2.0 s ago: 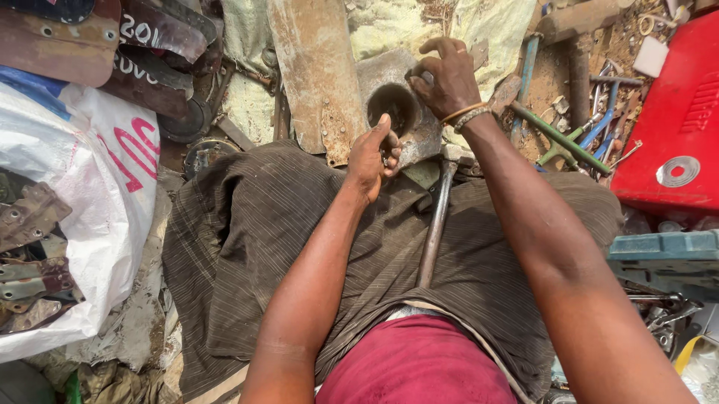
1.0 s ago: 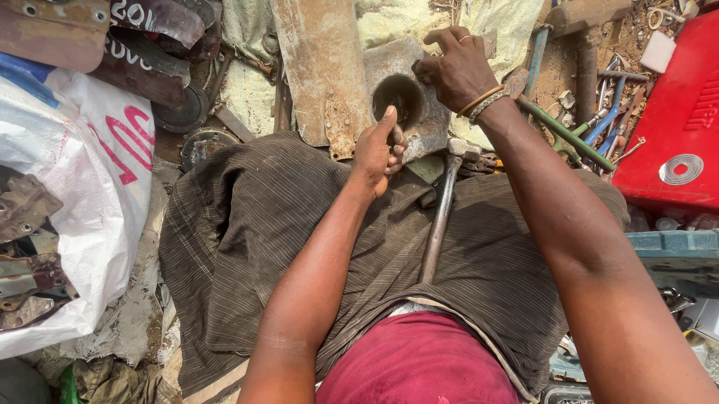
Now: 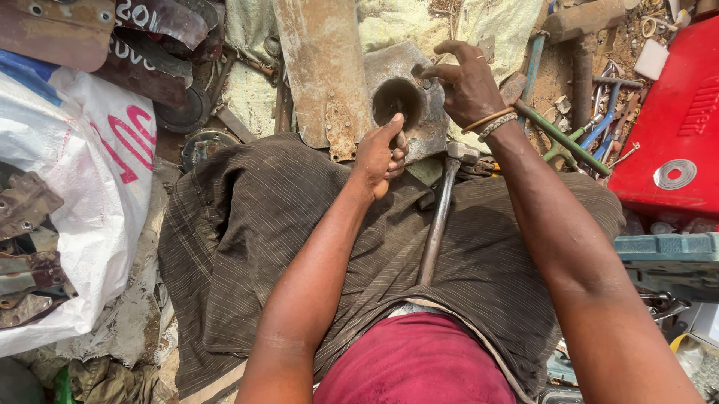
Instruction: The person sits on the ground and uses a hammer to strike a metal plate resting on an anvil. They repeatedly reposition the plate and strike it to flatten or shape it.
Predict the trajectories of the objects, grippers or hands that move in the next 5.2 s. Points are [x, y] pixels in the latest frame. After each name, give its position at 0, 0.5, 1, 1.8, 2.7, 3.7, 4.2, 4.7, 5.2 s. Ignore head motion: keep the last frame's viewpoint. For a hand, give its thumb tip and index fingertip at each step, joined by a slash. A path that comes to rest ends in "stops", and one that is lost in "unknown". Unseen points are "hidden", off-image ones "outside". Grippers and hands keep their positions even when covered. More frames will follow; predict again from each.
handful of small metal rivets and washers: [392, 151] [393, 154] [390, 152] [393, 152] [391, 154] [397, 160] [393, 169] [389, 168] [387, 169]
left hand: [400, 116]/[398, 144] [400, 116]/[399, 145] [388, 112]/[402, 135] [395, 115]/[401, 140] [393, 114]/[400, 141] [407, 124]/[404, 150] [405, 132]/[401, 159] [396, 131]/[396, 158] [387, 129]/[396, 153]
right hand: [450, 83]/[430, 84] [427, 83]/[423, 80] [426, 100]/[429, 97] [427, 78]/[432, 77] [432, 76]/[431, 79] [480, 134]/[484, 137] [464, 122]/[458, 122] [500, 97]/[499, 97] [459, 158]/[454, 169]

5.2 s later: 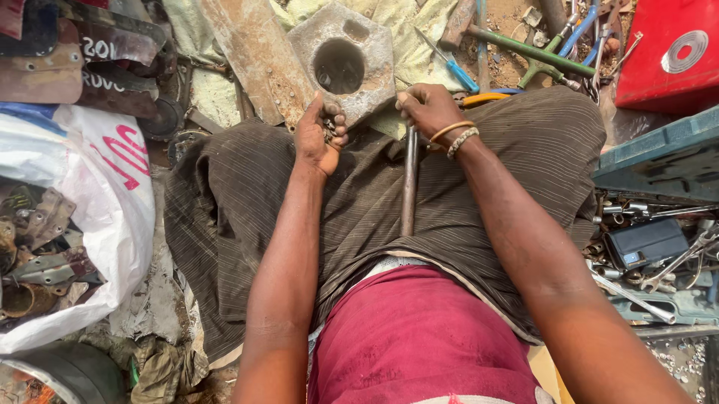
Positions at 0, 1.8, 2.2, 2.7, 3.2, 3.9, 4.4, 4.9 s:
long rusty metal plate: [254, 45] [254, 45] [254, 45] [260, 64] [298, 74] [322, 52] [328, 82] [282, 73]
steel-handled hammer: [410, 168] [410, 168] [410, 168] [410, 168] [409, 152] [420, 138] stops
left hand: [315, 93]/[330, 112] [353, 60]/[350, 52] [252, 38]/[264, 36] [240, 65]/[234, 65] [284, 77]/[279, 75] [313, 63]/[294, 62] [310, 82]/[305, 98] [265, 74]/[256, 84]
right hand: [398, 99]/[400, 112] outside/[715, 319] [552, 143]/[537, 138] [398, 152]/[391, 155] [387, 175]/[409, 133] [404, 134]/[408, 133] [405, 129]/[409, 130] [409, 129]/[408, 130]

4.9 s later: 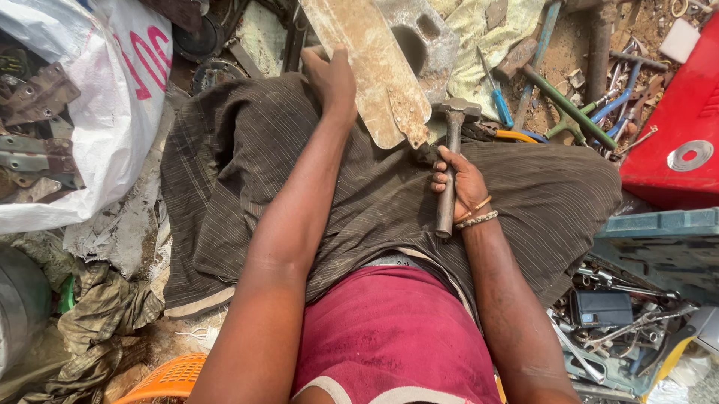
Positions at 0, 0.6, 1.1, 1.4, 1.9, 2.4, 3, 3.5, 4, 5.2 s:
long rusty metal plate: [362, 54] [377, 57] [376, 58] [384, 74] [386, 71] [382, 61] stops
steel-handled hammer: [451, 163] [577, 114] [498, 102] [632, 153] [646, 165] [559, 81] [595, 86] [487, 132] [639, 203] [641, 105]
left hand: [343, 48]/[329, 53] [350, 29]/[318, 30] [348, 30]/[315, 31] [350, 37]/[323, 33] [350, 33]/[325, 29] [350, 30]/[321, 28] [351, 30]/[322, 27] [352, 26]/[327, 15] [350, 26]/[334, 32] [344, 22]/[327, 32]
right hand: [447, 154]/[445, 154] [522, 166]/[524, 158] [478, 136]/[480, 149] [517, 154]/[518, 166] [582, 171]/[565, 172] [537, 133]/[524, 147] [566, 127]/[543, 144] [471, 157]/[469, 178] [715, 166]/[646, 151] [604, 141]/[567, 146]

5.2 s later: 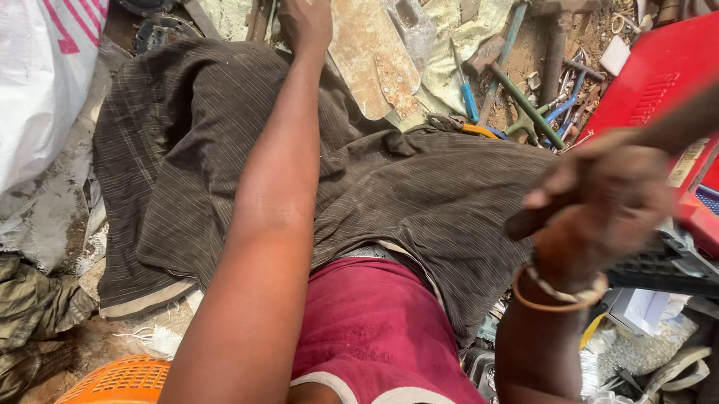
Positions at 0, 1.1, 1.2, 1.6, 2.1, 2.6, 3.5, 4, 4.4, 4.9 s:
long rusty metal plate: [365, 43] [365, 38] [370, 43] [368, 41] [360, 61] [352, 55] [358, 51] stops
steel-handled hammer: [646, 140] [492, 106] [596, 104] [443, 157] [479, 193] [404, 128] [541, 88] [426, 147] [607, 107] [480, 108]
left hand: outside outside outside outside [314, 0]/outside [334, 8]/outside [334, 7]/outside [334, 3]/outside [335, 1]/outside [332, 6]/outside
right hand: [616, 173]/[571, 169] [476, 166]/[464, 185] [531, 174]/[503, 180] [430, 168]/[421, 191] [474, 202]/[453, 222] [400, 148]/[401, 172] [520, 138]/[494, 156] [419, 165]/[415, 189] [445, 136]/[440, 157] [469, 125]/[462, 144]

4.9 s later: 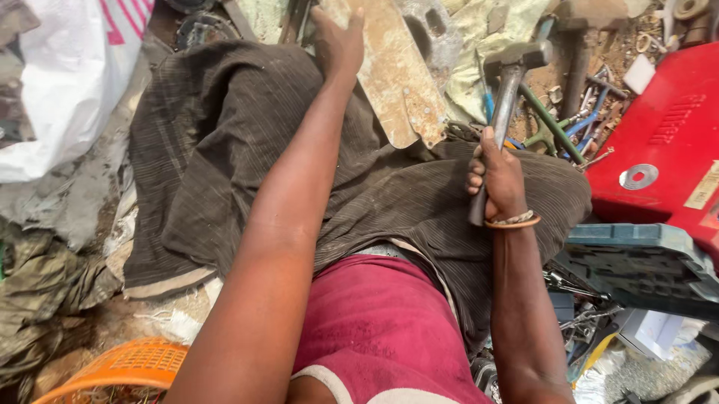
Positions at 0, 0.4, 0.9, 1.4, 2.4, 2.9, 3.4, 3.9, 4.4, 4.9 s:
long rusty metal plate: [384, 62] [392, 57] [392, 57] [392, 16] outside outside outside outside outside outside
steel-handled hammer: [500, 121] [480, 154] [432, 156] stops
steel chisel with mushroomed head: hidden hidden hidden hidden [208, 28] outside outside outside outside outside
left hand: [357, 12]/[312, 4] outside outside outside [221, 68]/[233, 64] [346, 36]/outside outside outside outside [464, 2]/outside
right hand: [488, 137]/[479, 156] [463, 172]/[469, 158] [447, 157]/[467, 142] [461, 124]/[463, 113] [466, 66]/[467, 53] [451, 77]/[478, 58] [468, 64]/[458, 47] [446, 61]/[447, 19] [418, 79]/[440, 41] [421, 85]/[448, 50]

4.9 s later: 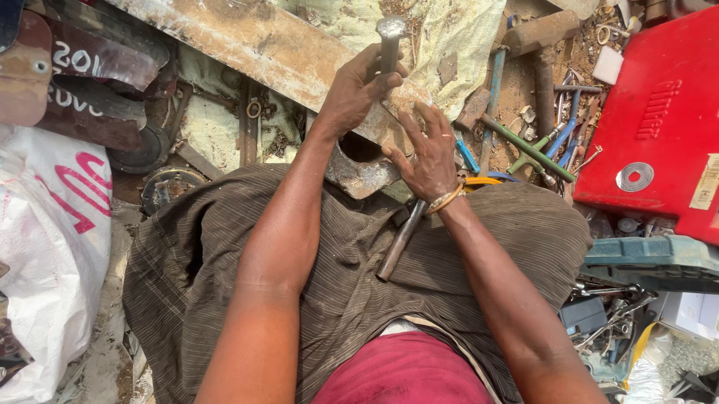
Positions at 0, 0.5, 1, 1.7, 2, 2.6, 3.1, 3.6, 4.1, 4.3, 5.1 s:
long rusty metal plate: [275, 47] [280, 61] [280, 61] [280, 61] [280, 61] [280, 61] [280, 61] [280, 61] [280, 61] [276, 60] [262, 64]
steel-handled hammer: [411, 222] [416, 210] [486, 197] [636, 160] [587, 185] [450, 137] [463, 252] [437, 248] [423, 240] stops
steel chisel with mushroomed head: [389, 54] [387, 59] [400, 69] [403, 65] [403, 79] [399, 85] [387, 85] [359, 62] [354, 56] [351, 53] [354, 72]
left hand: [398, 81]/[400, 57] [398, 86]/[402, 66] [401, 95]/[409, 64] [401, 106]/[402, 77] [402, 109]/[409, 90] [398, 100]/[403, 78] [404, 101]/[392, 73] [375, 64]/[367, 51] [368, 53]/[362, 62] [366, 53]/[362, 62] [347, 38]/[366, 29]
right hand: [386, 154]/[400, 114] [411, 202]/[427, 188] [480, 193]/[479, 190] [578, 201]/[596, 176] [510, 154]/[520, 136] [449, 147]/[457, 141] [452, 246]/[450, 256] [424, 235]/[421, 244] [396, 106]/[397, 93] [399, 101]/[404, 101] [375, 144]/[386, 123]

